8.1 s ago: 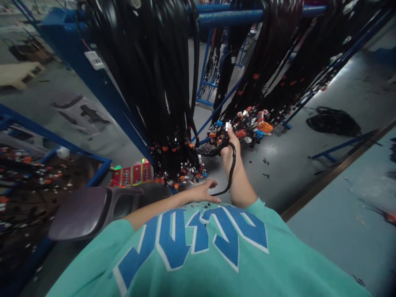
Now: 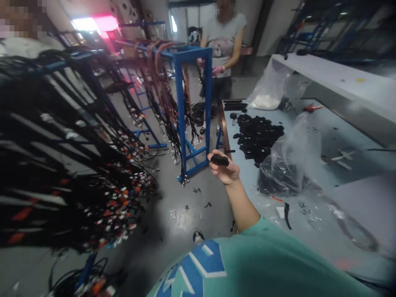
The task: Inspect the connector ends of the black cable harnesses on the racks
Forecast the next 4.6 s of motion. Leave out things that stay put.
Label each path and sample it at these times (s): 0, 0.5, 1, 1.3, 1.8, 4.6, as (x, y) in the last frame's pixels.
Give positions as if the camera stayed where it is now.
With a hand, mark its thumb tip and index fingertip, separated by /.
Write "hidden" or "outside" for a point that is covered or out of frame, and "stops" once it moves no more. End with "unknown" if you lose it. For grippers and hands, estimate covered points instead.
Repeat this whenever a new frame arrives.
small black connector block: (219, 160) (136, 220) outside hidden hidden hidden
right hand: (228, 166)/(214, 152) (140, 215)/(132, 216) unknown

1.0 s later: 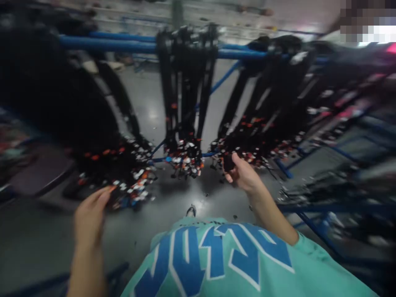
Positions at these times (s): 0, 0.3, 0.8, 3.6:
black cable harness bunch with colored connectors: (127, 191) (138, 191) (142, 192) hidden
small black connector block: (228, 163) (188, 194) (192, 197) hidden
left hand: (116, 192)/(116, 190) (130, 184)/(136, 184) (141, 181)/(145, 187) unknown
right hand: (233, 153)/(224, 166) (183, 181)/(185, 194) (185, 186)/(187, 198) outside

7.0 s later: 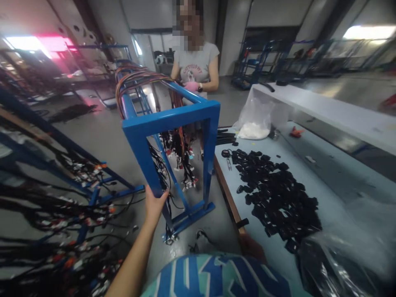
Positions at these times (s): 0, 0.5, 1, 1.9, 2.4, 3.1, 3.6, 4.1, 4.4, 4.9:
small blue wheeled rack: (170, 148) (160, 146) (119, 158) (103, 171) (108, 164) (115, 153) stops
multicolored wire harness: hidden hidden hidden (152, 137) (161, 142) (202, 140) (200, 147) (192, 154) (193, 158) (197, 135)
left hand: (166, 189)/(155, 183) (160, 192)/(150, 187) (114, 209)/(105, 210) (102, 207)/(98, 213) unknown

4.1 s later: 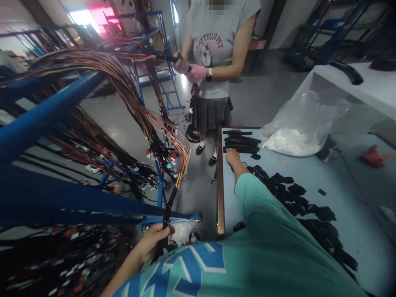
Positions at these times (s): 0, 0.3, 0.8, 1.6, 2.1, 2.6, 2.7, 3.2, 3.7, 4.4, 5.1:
multicolored wire harness: (184, 167) (183, 172) (182, 154) (115, 144) (115, 150) (92, 158) (105, 156) (182, 157) (149, 153) (155, 183) (127, 215)
black corrugated sleeve: (243, 151) (242, 155) (235, 160) outside hidden hidden hidden (116, 268) (114, 264) outside hidden
left hand: (171, 227)/(170, 237) (169, 235)/(166, 245) (162, 238)/(165, 229) (126, 242)/(139, 220) (120, 267)/(136, 244) (123, 256)/(131, 243) (132, 256)/(135, 246) (146, 249)/(147, 249) (146, 253)/(145, 250) (139, 287)/(154, 254) (107, 282)/(127, 260)
right hand: (230, 153)/(226, 151) (228, 154)/(226, 154) (248, 147)/(249, 141) (161, 242)/(154, 238) (157, 259)/(157, 244) (131, 266)/(144, 239) (134, 254)/(145, 229) (138, 246)/(151, 231) (145, 253)/(152, 235) (141, 222)/(143, 204) (122, 249)/(128, 227)

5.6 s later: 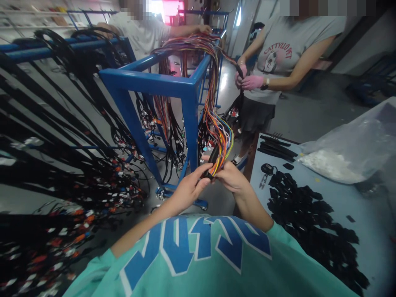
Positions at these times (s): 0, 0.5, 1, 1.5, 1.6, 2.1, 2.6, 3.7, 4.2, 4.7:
multicolored wire harness: (221, 150) (217, 148) (209, 147) (205, 143) (205, 143) (204, 144) (205, 144) (204, 145) (208, 142) (203, 147)
black corrugated sleeve: (214, 155) (220, 150) (226, 145) (219, 140) (219, 139) (218, 139) (216, 138) (198, 166) (194, 160) (192, 167)
left hand: (209, 180)/(211, 166) (203, 179)/(207, 170) (204, 174)/(199, 175) (205, 174)/(196, 175) (203, 173)/(196, 174) (201, 174)/(196, 177) (211, 172)/(206, 173) (208, 186)/(208, 173) (205, 189)/(201, 189) (206, 180)/(199, 169)
right hand: (208, 174)/(202, 159) (206, 177)/(202, 165) (199, 179)/(202, 170) (197, 164)/(199, 167) (196, 164)/(198, 166) (197, 166)/(200, 166) (203, 164)/(203, 164) (204, 127)/(215, 103) (211, 119)/(221, 89) (203, 131)/(210, 99)

